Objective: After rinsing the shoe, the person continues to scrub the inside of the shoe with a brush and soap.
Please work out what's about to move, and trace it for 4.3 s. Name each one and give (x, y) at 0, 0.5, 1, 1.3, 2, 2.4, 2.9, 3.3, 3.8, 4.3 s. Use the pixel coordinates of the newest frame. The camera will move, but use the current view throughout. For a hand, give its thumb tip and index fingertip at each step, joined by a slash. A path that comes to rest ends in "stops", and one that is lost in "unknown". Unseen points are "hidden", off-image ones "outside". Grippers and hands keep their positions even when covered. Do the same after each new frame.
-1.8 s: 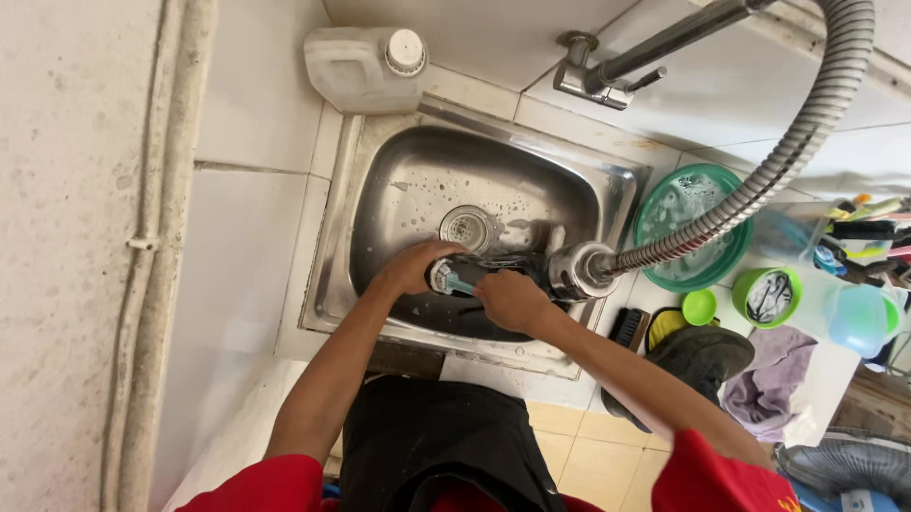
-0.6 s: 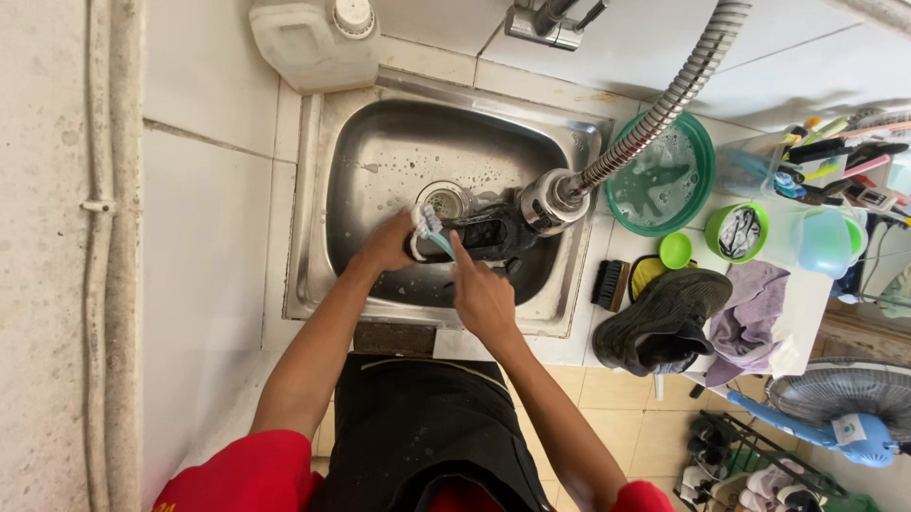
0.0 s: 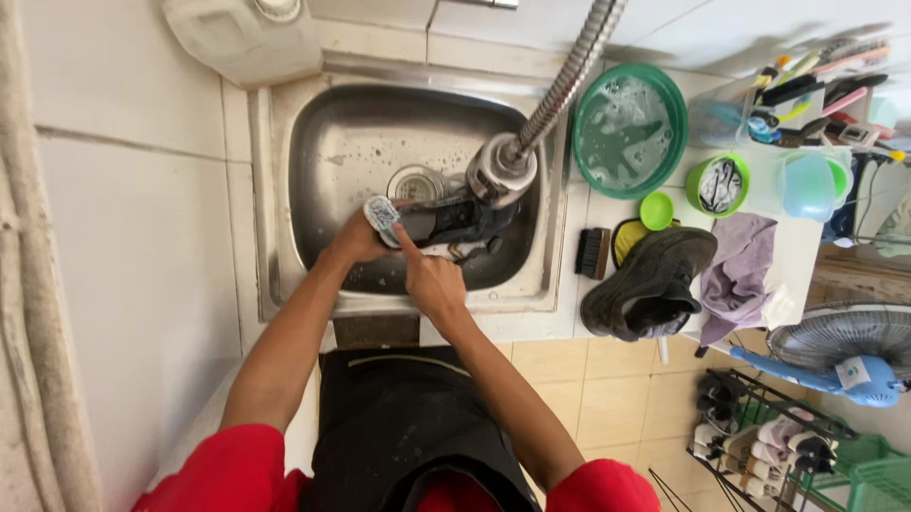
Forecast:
black shoe with grey insole: (446, 222) (449, 220) (451, 218) (427, 219) (414, 208) (416, 214) (421, 201) (429, 215) (441, 228) (434, 217)
teal-handled scrub brush: (391, 228) (418, 271) (590, 184) (614, 158) (403, 213) (394, 222) (404, 199) (410, 243) (407, 224) hidden
left hand: (412, 267)/(422, 200) (407, 264)/(421, 200) (397, 239)/(391, 212) (388, 185)/(384, 174) (363, 160)/(364, 135) (379, 154)/(398, 148) (390, 152)/(410, 151) (395, 161)/(401, 133) (380, 164)/(408, 146) (407, 161)/(397, 146)
right hand: (412, 262)/(398, 231) (442, 301)/(425, 280) (584, 222)/(597, 195) (612, 200)/(616, 180) (412, 223)/(393, 209) (416, 245)/(398, 227) (414, 222)/(405, 190) (428, 269)/(412, 248) (425, 250)/(412, 225) (428, 214)/(418, 195)

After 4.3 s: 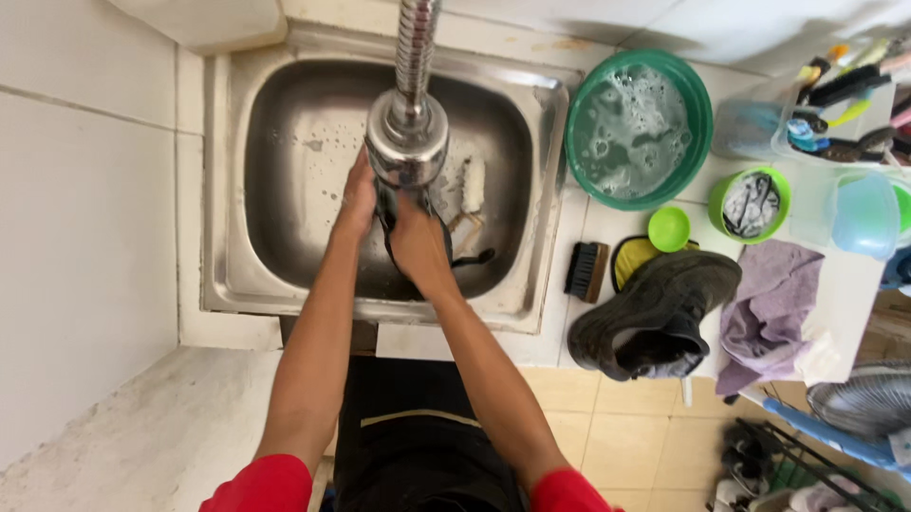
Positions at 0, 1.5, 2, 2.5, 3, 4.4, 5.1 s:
black shoe with grey insole: (408, 210) (423, 212) (419, 216) (413, 213) (412, 201) (396, 229) (380, 245)
teal-handled scrub brush: hidden (396, 219) (401, 199) (406, 239) (396, 183) (611, 171) (408, 279)
left hand: (378, 144)/(374, 129) (380, 146)/(394, 143) (385, 142)/(390, 141) (369, 132)/(380, 113) (398, 214)/(396, 228) (350, 227)/(360, 215) (405, 293)/(402, 300)
right hand: (397, 205)/(391, 184) (412, 251)/(406, 229) (414, 220)/(403, 196) (424, 259)/(411, 250) (423, 217)/(408, 192) (608, 214)/(618, 184) (426, 303)/(423, 305)

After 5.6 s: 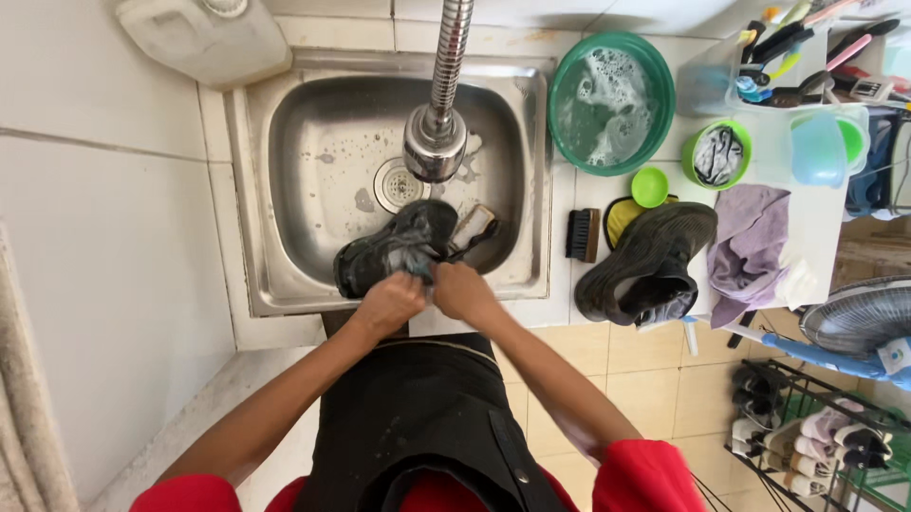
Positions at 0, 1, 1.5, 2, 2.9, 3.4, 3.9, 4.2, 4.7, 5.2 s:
black shoe with grey insole: (396, 247) (397, 249) (397, 206) (407, 199) (390, 202) (397, 207) (396, 207) (398, 205) (406, 211) (414, 215)
teal-handled scrub brush: (421, 267) (426, 283) (610, 121) (607, 116) hidden hidden hidden hidden hidden hidden
left hand: (419, 297)/(419, 300) (388, 284)/(390, 289) (424, 236)/(422, 229) (447, 256)/(431, 237) (370, 232)/(355, 142) (385, 233)/(375, 161) (379, 231)/(380, 168) (379, 228)/(375, 166) (390, 231)/(394, 167) (400, 241)/(404, 168)
right hand: (436, 290)/(440, 290) (447, 294)/(444, 297) (622, 148)/(610, 152) (600, 136)/(637, 132) (397, 217)/(409, 233) (410, 233)/(416, 239) (418, 245)/(427, 252) (426, 244)/(437, 251) (422, 236)/(426, 250) (401, 218)/(408, 244)

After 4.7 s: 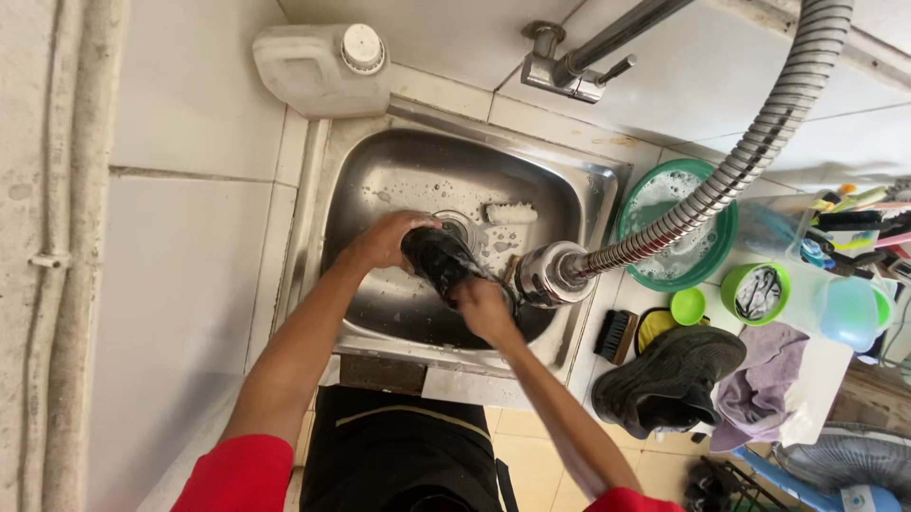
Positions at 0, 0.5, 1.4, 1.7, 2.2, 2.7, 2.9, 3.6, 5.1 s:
black shoe with grey insole: (453, 270) (461, 278) (452, 278) (458, 272) (450, 274) (462, 288) (468, 290) (429, 295) (413, 295)
teal-handled scrub brush: hidden hidden hidden hidden (461, 280) (462, 304) (493, 318) (565, 242) (550, 286)
left hand: (432, 286)/(453, 225) (440, 299)/(463, 230) (421, 305)/(447, 232) (440, 295)/(454, 224) (433, 292)/(451, 225) (437, 311)/(468, 238) (452, 338)/(460, 234) (389, 251)/(429, 249) (539, 239)/(531, 213)
right hand: (458, 294)/(458, 308) (445, 275)/(445, 303) (445, 299)/(452, 317) (446, 276)/(452, 287) (478, 275)/(479, 293) (463, 320)/(469, 317) (515, 357)/(516, 349) (549, 265)/(549, 251) (531, 220)/(574, 178)

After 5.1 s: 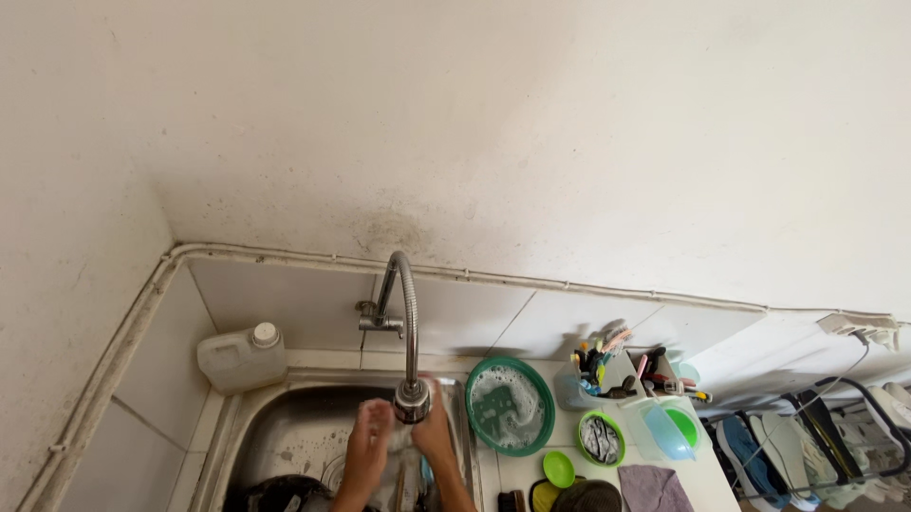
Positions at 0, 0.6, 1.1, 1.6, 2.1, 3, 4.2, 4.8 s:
black shoe with grey insole: (289, 496) (289, 496) (289, 496) (289, 496) (289, 496) (289, 496) (289, 496) (326, 509)
teal-handled scrub brush: (426, 468) (448, 508) (408, 446) (420, 503) (398, 448) (369, 424) (372, 460) (499, 430)
left hand: (394, 418)/(393, 411) (398, 438)/(408, 442) (397, 426)/(411, 428) (409, 435)/(407, 449) (430, 447)/(410, 432) (394, 420)/(387, 414) (342, 410)/(357, 431) (306, 482)/(304, 494)
right hand: (395, 416)/(417, 381) (395, 433)/(402, 458) (388, 454)/(395, 471) (415, 447)/(411, 457) (414, 443)/(420, 467) (397, 353)/(386, 357) (374, 481)/(368, 485) (505, 454)/(504, 436)

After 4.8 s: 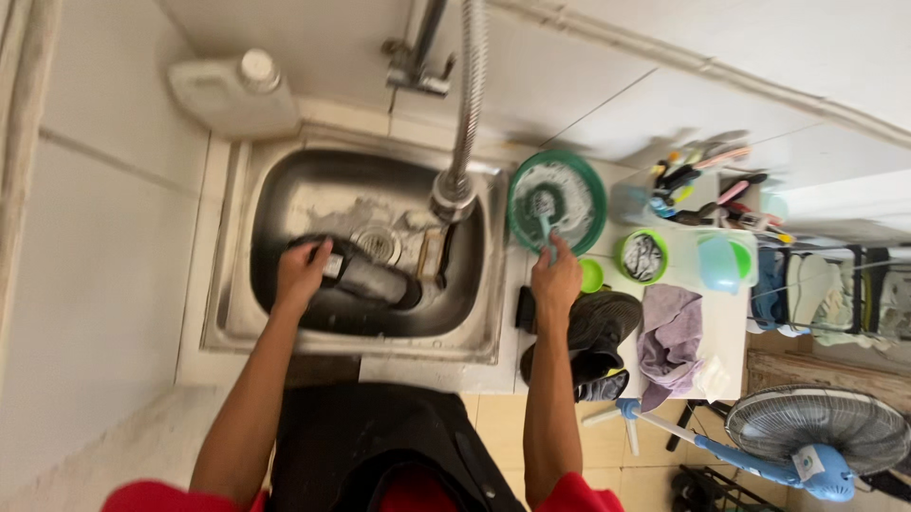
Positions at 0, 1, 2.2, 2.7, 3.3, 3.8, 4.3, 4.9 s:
black shoe with grey insole: (356, 273) (368, 265) (393, 270) (395, 270) (398, 270) (388, 267) (379, 272) (389, 261)
teal-handled scrub brush: (547, 228) (340, 251) (362, 253) (360, 263) (371, 267) (401, 283) (522, 232) (361, 261)
left hand: (336, 239)/(335, 247) (320, 228)/(342, 220) (349, 233)/(371, 230) (345, 225)/(368, 215) (349, 228)/(371, 230) (351, 228)/(367, 221) (339, 234)/(347, 269) (342, 223)/(359, 207)
right hand: (547, 252)/(551, 235) (356, 283)/(348, 257) (372, 292)/(369, 266) (372, 306)/(365, 276) (382, 306)/(381, 280) (415, 318)/(408, 314) (522, 271)/(526, 242) (369, 307)/(366, 303)

